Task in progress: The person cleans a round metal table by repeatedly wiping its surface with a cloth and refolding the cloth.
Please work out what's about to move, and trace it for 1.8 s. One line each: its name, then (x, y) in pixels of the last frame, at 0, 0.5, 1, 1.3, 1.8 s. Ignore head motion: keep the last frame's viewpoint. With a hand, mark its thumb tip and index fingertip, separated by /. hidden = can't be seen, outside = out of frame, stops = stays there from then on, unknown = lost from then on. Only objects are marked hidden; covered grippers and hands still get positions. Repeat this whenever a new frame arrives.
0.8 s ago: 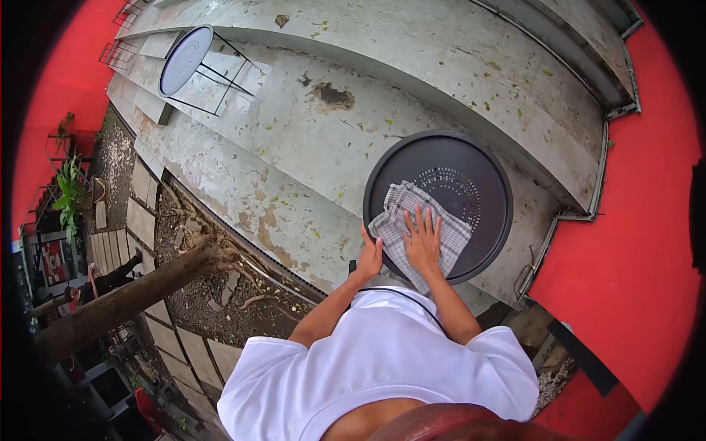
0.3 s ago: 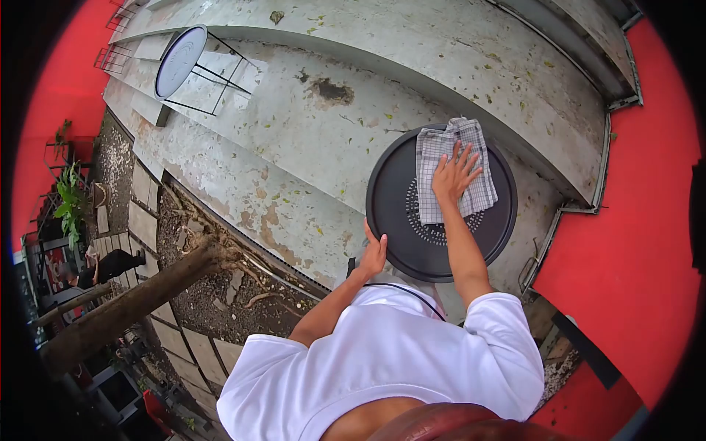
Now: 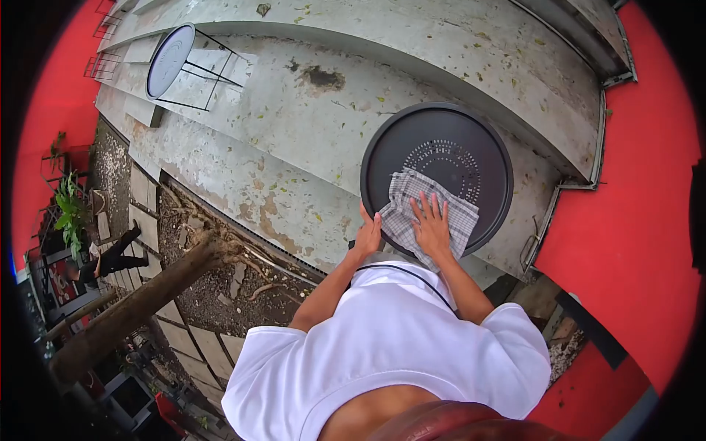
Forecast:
gray checkered cloth: (428, 216) (438, 151) (463, 229) (472, 182) (451, 221)
right hand: (414, 219)/(415, 196) (424, 143)/(436, 123) (448, 226)/(455, 204) (456, 173)/(471, 156) (437, 224)/(446, 201)

